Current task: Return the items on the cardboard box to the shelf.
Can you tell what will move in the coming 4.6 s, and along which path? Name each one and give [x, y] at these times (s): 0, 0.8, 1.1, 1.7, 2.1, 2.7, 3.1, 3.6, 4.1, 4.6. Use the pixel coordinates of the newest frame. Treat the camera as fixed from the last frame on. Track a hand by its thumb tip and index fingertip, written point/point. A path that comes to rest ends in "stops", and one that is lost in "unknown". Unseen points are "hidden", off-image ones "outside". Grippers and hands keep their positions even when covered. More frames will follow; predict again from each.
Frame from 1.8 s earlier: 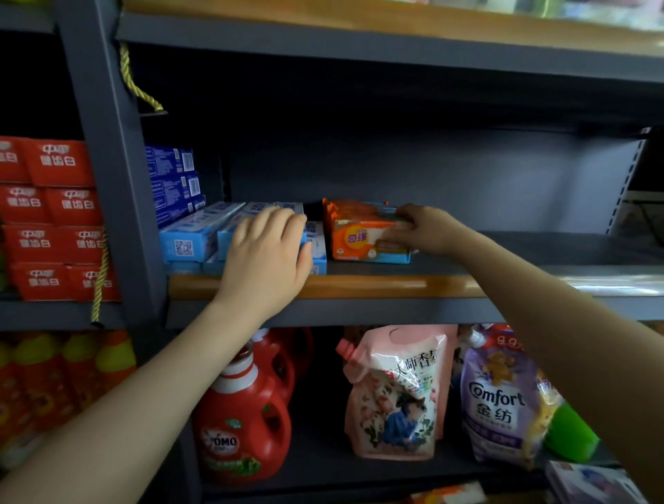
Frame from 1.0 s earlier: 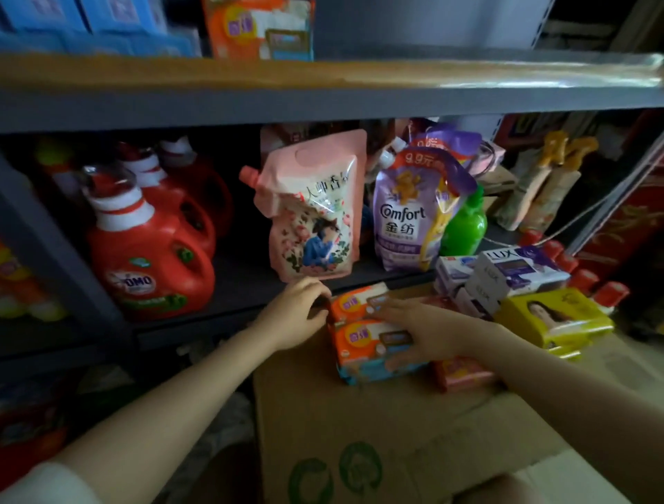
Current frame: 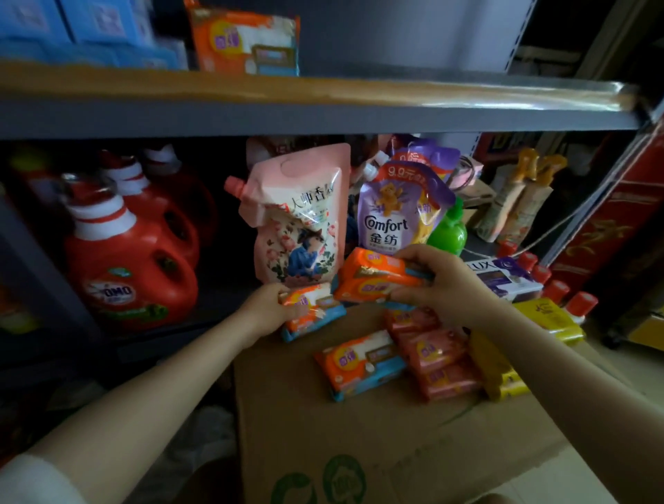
orange and blue soap pack: [311, 310] [151, 46] [152, 67] [265, 11] [250, 54] [259, 52] [259, 52] [259, 52] [259, 52] [231, 45]
orange and blue soap pack: [382, 276] [248, 4] [246, 58] [183, 2] hidden hidden hidden hidden hidden hidden
orange and blue soap pack: [361, 364] [361, 364] [361, 364] [361, 364] [361, 364] [361, 364] [361, 364] [360, 376] [320, 55] outside
left hand: [310, 308]/[299, 298] outside [104, 4]/outside [218, 91]/[198, 6] [218, 118]/[205, 36] [219, 141]/[215, 71] [285, 306]/[295, 285] [285, 301]/[292, 279] [243, 40]/[258, 9] [239, 39]/[234, 11]
right hand: [390, 295]/[390, 260] [251, 5]/outside [249, 46]/[259, 6] [270, 33]/outside [251, 56]/[242, 0] [293, 57]/[301, 6] [361, 330]/[351, 316] [363, 378]/[351, 333] [345, 121]/[345, 61] [303, 19]/outside

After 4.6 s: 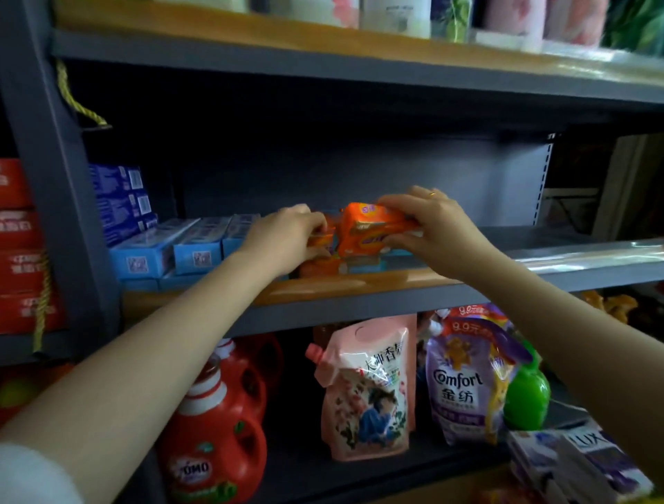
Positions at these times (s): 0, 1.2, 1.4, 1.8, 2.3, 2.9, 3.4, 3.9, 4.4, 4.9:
orange and blue soap pack: [379, 234] [339, 255] [342, 253] [359, 255] stops
yellow soap box: outside outside outside outside outside outside [656, 400] [576, 238] [457, 216] [454, 215]
yellow soap box: outside outside outside outside outside outside outside [580, 283] [449, 209] [424, 247]
left hand: [328, 245]/[325, 227] [336, 253]/[320, 232] [341, 252]/[329, 227] [370, 288]/[372, 273] outside/[526, 486] outside outside [570, 325]/[558, 246] [440, 230]/[435, 173] [418, 259]/[383, 237]
right hand: [383, 238]/[375, 199] [354, 247]/[368, 223] [357, 244]/[368, 224] [453, 306]/[444, 279] outside/[657, 480] outside outside/[595, 363] [570, 271]/[551, 220] [453, 234]/[452, 208] [457, 231]/[449, 203]

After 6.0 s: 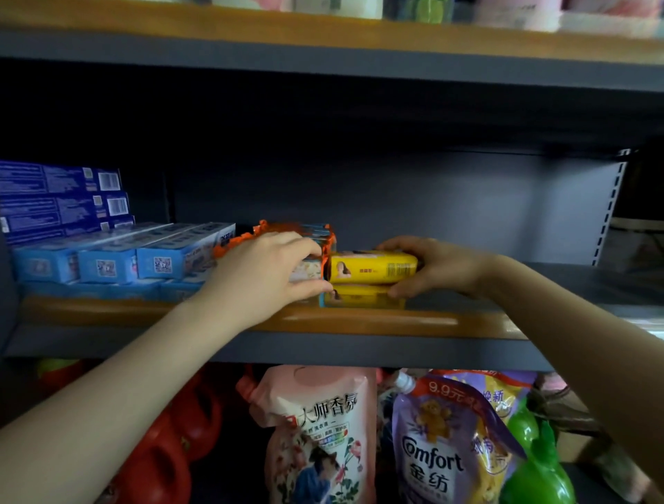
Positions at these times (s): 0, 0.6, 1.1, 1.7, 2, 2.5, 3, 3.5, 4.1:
yellow soap box: [372, 267] [366, 268] [370, 261] [366, 242] stops
yellow soap box: [365, 296] [365, 296] [367, 289] [368, 265] stops
left hand: [333, 282]/[323, 248] [343, 275]/[333, 243] [355, 271]/[339, 242] [357, 263]/[340, 249] [498, 428]/[477, 420] outside outside outside outside
right hand: [385, 294]/[371, 254] [364, 275]/[373, 255] [373, 280]/[378, 248] [386, 238]/[386, 220] [552, 383]/[542, 371] outside outside outside outside

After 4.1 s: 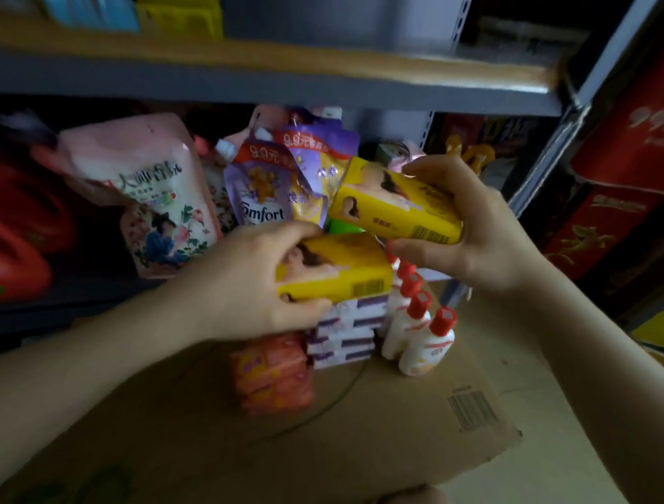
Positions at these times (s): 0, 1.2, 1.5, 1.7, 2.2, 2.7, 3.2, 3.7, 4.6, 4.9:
yellow soap box: [396, 204] outside [169, 6] [175, 6] [180, 7] outside stops
yellow soap box: [334, 268] [159, 23] [159, 23] [159, 23] [176, 34] [167, 23] stops
pink soap bar: [270, 361] [270, 361] [270, 361] [270, 361] [270, 361] [270, 361] [270, 361] [268, 346] [142, 231] [107, 59]
pink soap bar: [274, 317] [274, 317] [274, 317] [274, 317] [274, 317] [274, 317] [274, 317] [274, 317] [215, 309] [222, 111]
left hand: [332, 311]/[336, 227] outside outside outside outside outside [282, 274]/[274, 270] [268, 364]/[269, 312] [151, 260]/[147, 202] [133, 107]/[117, 17]
right hand: [388, 244]/[402, 169] outside [165, 17]/outside [171, 22]/outside [180, 39]/outside outside [330, 278]/[326, 250] [298, 323]/[299, 318] [191, 351]/[199, 298] [172, 133]/[188, 66]

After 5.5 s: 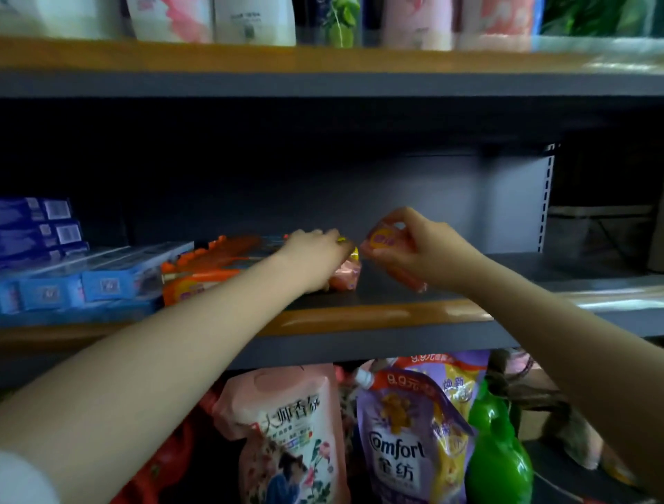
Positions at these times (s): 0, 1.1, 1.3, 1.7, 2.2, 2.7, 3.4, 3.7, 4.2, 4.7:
pink soap bar: [343, 272] [296, 280] [296, 280] hidden hidden hidden hidden hidden hidden hidden
pink soap bar: [394, 255] [327, 285] [327, 285] [327, 285] [327, 285] [327, 285] hidden hidden hidden hidden
pink soap bar: outside outside outside outside outside [367, 495] [340, 271] [326, 277] [304, 285] [300, 279]
pink soap bar: outside outside outside outside outside outside [374, 269] [355, 269] [344, 288] [350, 308]
left hand: [324, 282]/[343, 242] [346, 350]/[342, 350] outside/[391, 502] outside outside outside/[369, 448] [337, 277]/[341, 249] [342, 289]/[317, 276] [313, 278]/[322, 271] [320, 285]/[339, 281]
right hand: [368, 247]/[382, 217] [359, 266]/[352, 243] [420, 366]/[411, 356] outside outside outside [381, 279]/[376, 235] [362, 272]/[352, 238] [345, 284]/[332, 261] [343, 298]/[339, 257]

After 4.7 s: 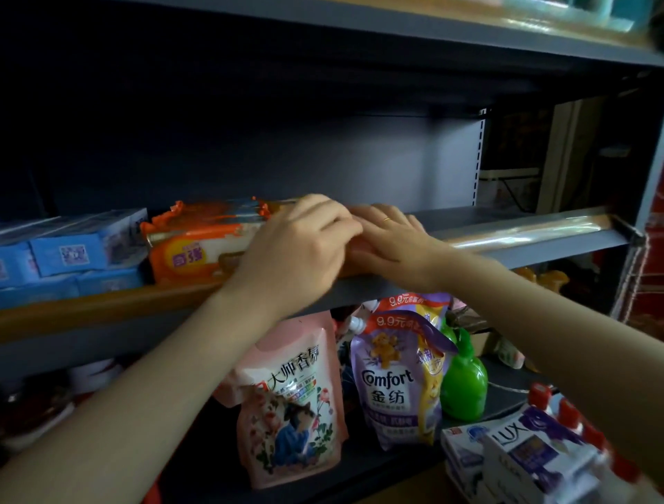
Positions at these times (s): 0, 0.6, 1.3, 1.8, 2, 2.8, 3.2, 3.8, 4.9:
pink soap bar: [355, 255] [352, 237] stops
white and purple LUX soap box: [537, 452] [537, 452] [563, 399] [511, 198] [419, 197] [395, 228] stops
white and purple LUX soap box: outside outside [561, 478] [509, 248] [471, 213] [423, 185] [394, 207] [397, 194] [359, 211]
left hand: [335, 230]/[350, 226] [466, 428]/[466, 403] outside/[507, 425] [478, 293]/[440, 234] [439, 257]/[413, 205] [371, 229]/[346, 191] [354, 228]/[339, 218] [352, 228]/[338, 218] [347, 225]/[337, 213]
right hand: [347, 246]/[334, 208] [567, 498]/[503, 404] [578, 444]/[549, 357] [510, 232]/[520, 167] [416, 219]/[418, 189] [430, 202]/[403, 164] [394, 229]/[392, 195] [394, 208]/[391, 185] [374, 205]/[365, 195]

